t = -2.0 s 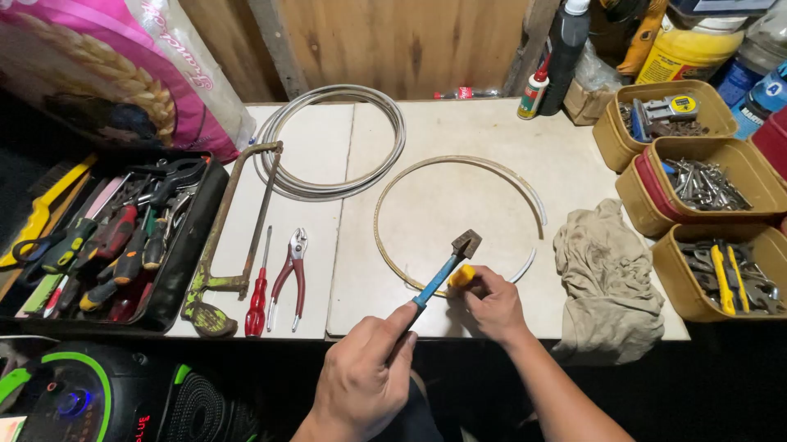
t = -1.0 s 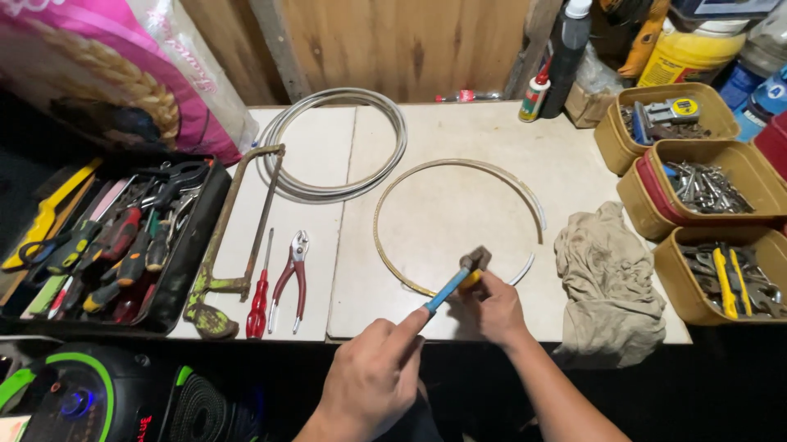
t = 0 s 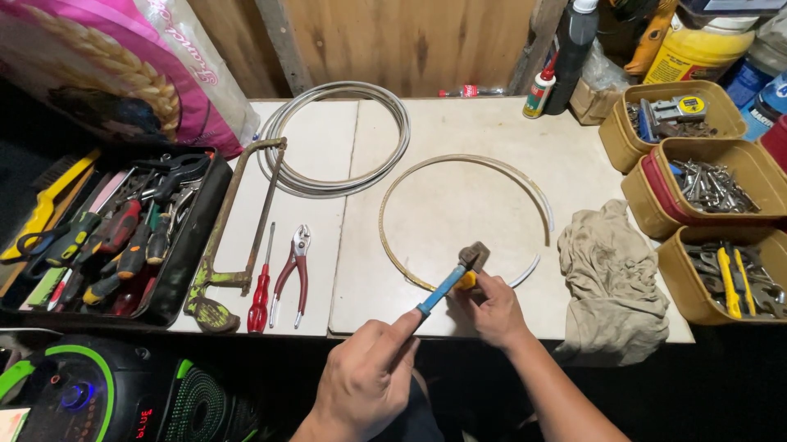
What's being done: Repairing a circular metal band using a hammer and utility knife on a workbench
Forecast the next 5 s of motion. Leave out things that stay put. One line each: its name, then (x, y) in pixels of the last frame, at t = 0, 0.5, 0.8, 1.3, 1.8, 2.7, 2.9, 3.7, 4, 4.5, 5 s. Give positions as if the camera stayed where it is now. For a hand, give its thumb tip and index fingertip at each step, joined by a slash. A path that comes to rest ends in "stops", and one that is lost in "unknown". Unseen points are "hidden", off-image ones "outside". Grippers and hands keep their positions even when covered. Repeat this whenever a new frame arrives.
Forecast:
blue-handled claw hammer: (440, 291) (421, 293) (379, 290) (370, 299) (358, 293) (370, 288) (385, 286) (388, 289) (391, 302) (387, 302) (355, 270)
yellow-handled screwdriver: (466, 281) (472, 276) (468, 280) (462, 289) (455, 276) (447, 283) (446, 286) (450, 277) (453, 279) (483, 267) (465, 276)
left hand: (412, 342)/(417, 311) (400, 343)/(399, 311) (366, 339)/(365, 311) (365, 349)/(362, 320) (360, 346)/(356, 320) (371, 343)/(369, 316) (383, 346)/(382, 321) (382, 343)/(377, 314) (384, 344)/(383, 318) (380, 345)/(378, 322) (349, 317)/(337, 298)
right hand: (455, 291)/(457, 290) (463, 287)/(469, 272) (458, 289)/(464, 274) (450, 298)/(452, 281) (446, 284)/(451, 271) (441, 291)/(442, 275) (447, 296)/(442, 283) (443, 290)/(445, 276) (446, 290)/(449, 276) (479, 269)/(492, 261) (456, 282)/(470, 269)

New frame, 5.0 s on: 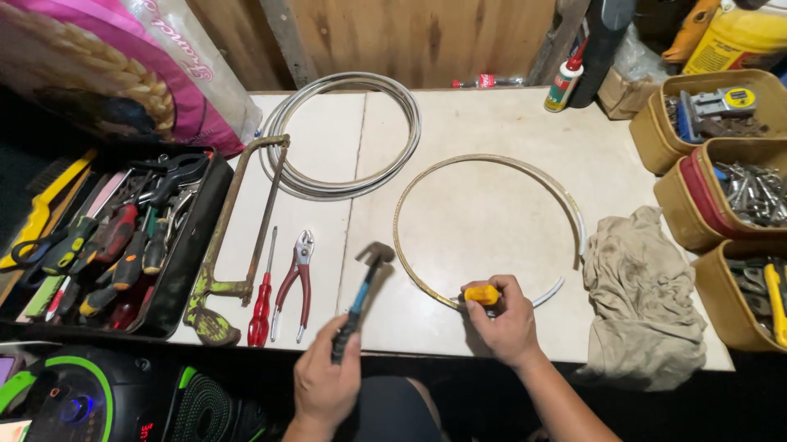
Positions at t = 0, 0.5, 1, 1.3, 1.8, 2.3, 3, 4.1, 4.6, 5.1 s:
blue-handled claw hammer: (359, 301) (350, 270) (348, 265) (342, 264) (347, 271) (339, 268) stops
yellow-handled screwdriver: (480, 295) (485, 296) (491, 298) (511, 279) (510, 307) (518, 306) (522, 309) (520, 301) (503, 266) (479, 274)
left hand: (354, 340)/(342, 318) (351, 299)/(338, 284) (349, 290)/(337, 280) (348, 292)/(335, 279) (357, 316)/(343, 287) (414, 355)/(418, 325) (449, 384)/(454, 354) (324, 372)/(325, 358) (350, 299)/(342, 279) (350, 298)/(344, 277)
right hand: (470, 301)/(486, 287) (479, 303)/(491, 287) (484, 303)/(497, 290) (502, 280)/(522, 271) (500, 315)/(496, 288) (511, 310)/(506, 289) (511, 310)/(508, 294) (518, 313)/(508, 284) (491, 268)/(501, 249) (469, 284)/(478, 257)

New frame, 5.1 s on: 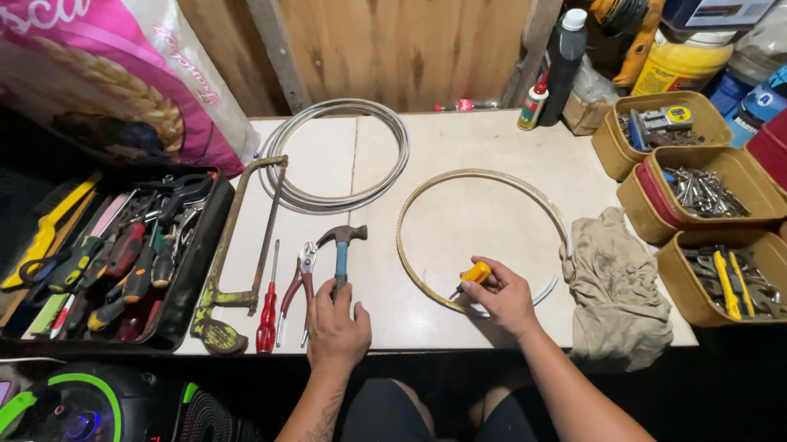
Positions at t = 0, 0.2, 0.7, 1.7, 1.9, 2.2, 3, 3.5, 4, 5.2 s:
yellow-handled screwdriver: (473, 276) (476, 275) (479, 278) (476, 277) (478, 275) (476, 277) (463, 281) (467, 287) (466, 290) (468, 296)
left hand: (356, 305)/(349, 285) (356, 306)/(348, 283) (435, 304)/(436, 293) (425, 291)/(420, 294) (424, 290)/(419, 293) (424, 290)/(418, 292) (421, 295)/(418, 295) (432, 301)/(423, 302) (425, 307)/(420, 304) (418, 312)/(408, 315)
right hand: (466, 286)/(472, 261) (468, 283)/(472, 262) (469, 284)/(473, 262) (467, 282)/(472, 261) (469, 282)/(473, 261) (467, 282)/(473, 262) (455, 289)/(463, 264) (457, 295)/(468, 283) (451, 296)/(470, 287) (454, 302)/(463, 295)

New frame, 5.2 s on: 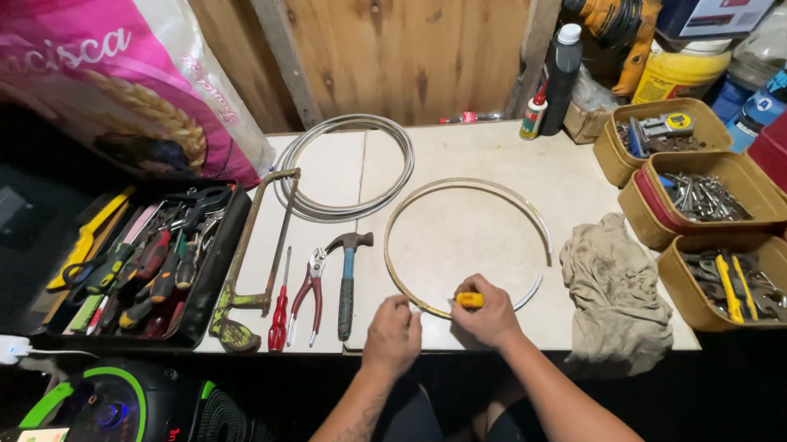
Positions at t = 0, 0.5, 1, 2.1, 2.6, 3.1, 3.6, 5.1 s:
yellow-handled screwdriver: (469, 300) (579, 295) (555, 259) (706, 171) stops
circular metal band: (466, 248) (482, 249) (466, 259) (461, 259) (453, 265) (450, 262) (456, 270) (463, 261)
yellow utility knife: (728, 290) (728, 290) (728, 290) (728, 290) (728, 290) (728, 290) (728, 290) (502, 325)
left hand: (418, 313)/(409, 316) (462, 320)/(463, 335) (497, 326)/(497, 345) (511, 325)/(504, 348) (495, 346)/(493, 365) (483, 360)/(468, 386) (459, 363)/(446, 388) (490, 348)/(486, 327)
right hand: (453, 304)/(462, 297) (563, 283)/(566, 299) (535, 248)/(536, 258) (542, 252)/(530, 261) (541, 256)/(525, 253) (535, 250)/(518, 252) (540, 248)/(524, 253) (504, 349)/(508, 333)

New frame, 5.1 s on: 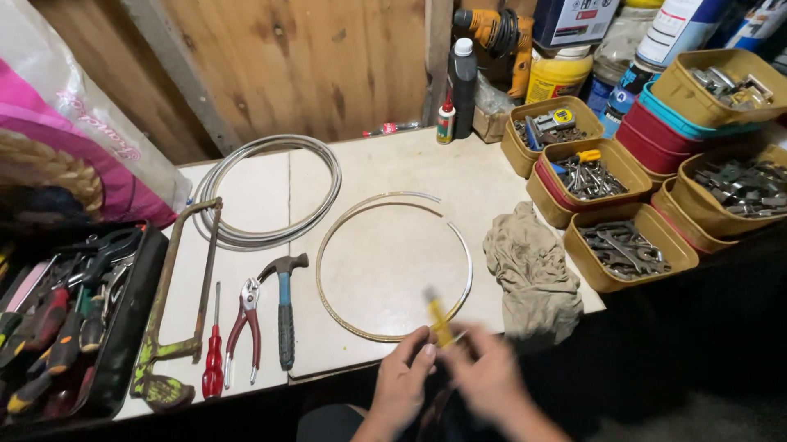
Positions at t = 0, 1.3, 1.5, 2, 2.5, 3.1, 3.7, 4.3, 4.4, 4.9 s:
circular metal band: (395, 268) (383, 275) (382, 275) (380, 274) (381, 276) (381, 281) (382, 277) (380, 278) (380, 278) (369, 288)
yellow utility knife: (439, 323) (380, 367) (399, 370) (411, 367) (417, 364) (420, 367) (405, 373) (414, 377) (414, 377) (422, 376)
left hand: (430, 348)/(426, 328) (401, 375)/(393, 384) (406, 388)/(405, 380) (413, 378)/(415, 359) (420, 380)/(415, 357) (425, 386)/(419, 369) (408, 393)/(398, 359) (416, 396)/(409, 366) (418, 395)/(411, 366) (425, 402)/(417, 369)
right hand: (444, 346)/(447, 329) (428, 337)/(427, 331) (430, 333)/(429, 330) (431, 331)/(430, 326) (433, 332)/(432, 327) (436, 333)/(433, 328) (439, 344)/(438, 342) (439, 340)/(441, 342) stops

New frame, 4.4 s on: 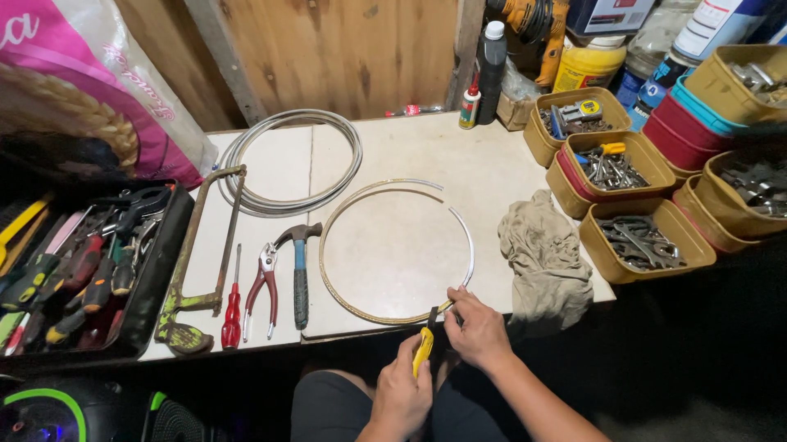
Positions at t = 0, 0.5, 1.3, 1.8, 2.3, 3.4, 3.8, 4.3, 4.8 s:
circular metal band: (396, 250) (385, 259) (397, 248) (395, 247) (395, 248) (403, 239) stops
yellow utility knife: (423, 346) (430, 347) (424, 322) (400, 334) (421, 333) (423, 325) (423, 322) (422, 320) (415, 326)
left hand: (425, 363)/(420, 335) (432, 370)/(426, 340) (422, 344)/(422, 320) (401, 350)/(395, 320) (419, 370)/(427, 335) (434, 363)/(428, 324) (427, 361)/(425, 324) (429, 355)/(428, 320) (415, 364)/(418, 332)
right hand: (448, 313)/(450, 314) (451, 313)/(451, 312) (445, 308)/(449, 306) (444, 300)/(449, 303) (442, 300)/(443, 291) stops

